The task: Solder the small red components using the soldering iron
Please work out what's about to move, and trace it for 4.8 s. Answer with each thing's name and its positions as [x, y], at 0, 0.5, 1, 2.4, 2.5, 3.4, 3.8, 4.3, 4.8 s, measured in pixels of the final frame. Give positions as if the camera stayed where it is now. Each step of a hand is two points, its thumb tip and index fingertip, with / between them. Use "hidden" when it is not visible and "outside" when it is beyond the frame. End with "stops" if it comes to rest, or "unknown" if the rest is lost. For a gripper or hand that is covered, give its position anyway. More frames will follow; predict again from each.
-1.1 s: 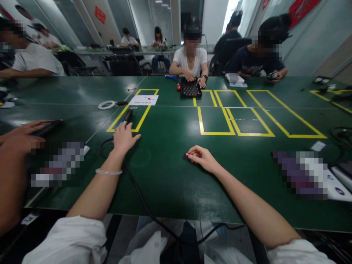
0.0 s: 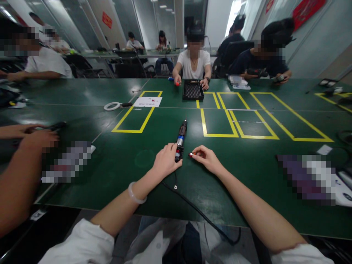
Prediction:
black and blue corded tool (soldering iron): [181, 140] [191, 142] [192, 142] [133, 125] [126, 125] [122, 125] stops
small red component: [191, 155] [191, 157] [190, 156] hidden hidden hidden [164, 141] [189, 159] [190, 157]
left hand: [180, 159]/[178, 147] [189, 163]/[188, 148] [192, 161]/[189, 146] [132, 137]/[125, 130] [127, 136]/[120, 130] [120, 134]/[114, 134] [163, 138]/[165, 139] [190, 161]/[191, 154] [189, 159]/[190, 157]

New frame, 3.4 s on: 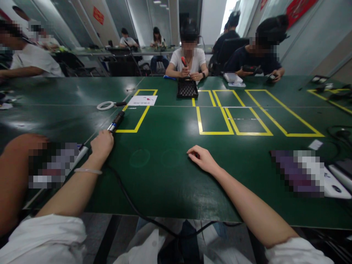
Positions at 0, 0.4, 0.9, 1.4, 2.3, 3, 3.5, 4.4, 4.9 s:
black and blue corded tool (soldering iron): [115, 125] [115, 126] [115, 126] [115, 126] [115, 126] [116, 124] [118, 127] [180, 143] [182, 144]
small red component: hidden [159, 140] [185, 157] [185, 155] [186, 154] [186, 154] [185, 155] [185, 156] [184, 158]
left hand: [114, 134]/[108, 134] [158, 138]/[160, 138] [185, 159]/[186, 153] [185, 158]/[185, 155] [185, 157]/[186, 155] [125, 135]/[114, 127] [120, 139]/[114, 136] [182, 165]/[179, 151] [183, 166]/[182, 150]
right hand: [190, 155]/[188, 155] [190, 156]/[187, 155] [186, 161]/[184, 158] [187, 159]/[187, 156] [186, 158]/[188, 153] [187, 157]/[188, 154] [187, 157]/[188, 155] [187, 159]/[188, 157] [187, 160]/[187, 159]

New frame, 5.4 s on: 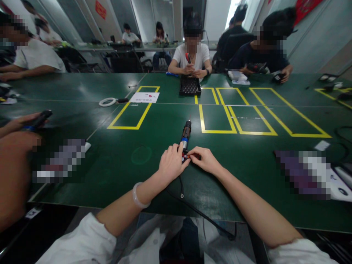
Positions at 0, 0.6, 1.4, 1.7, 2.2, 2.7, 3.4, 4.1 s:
black and blue corded tool (soldering iron): [184, 142] [170, 134] [124, 121] stops
small red component: [185, 156] hidden hidden hidden hidden [174, 145] [186, 155] [190, 153]
left hand: [188, 159]/[183, 144] [170, 149]/[167, 135] [125, 134]/[119, 125] [126, 135]/[121, 132] [120, 130]/[115, 130] [175, 143]/[178, 142] [188, 158]/[187, 154] [187, 157]/[189, 155]

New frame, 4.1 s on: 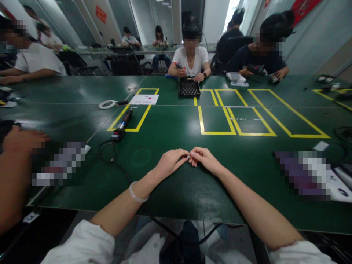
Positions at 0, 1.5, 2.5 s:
black and blue corded tool (soldering iron): [123, 124] [127, 127] [183, 144]
left hand: [187, 159]/[189, 157] [130, 141]/[125, 132] [184, 164]/[183, 150]
right hand: [190, 152]/[190, 157] [188, 158]/[188, 156] [188, 160]/[188, 160]

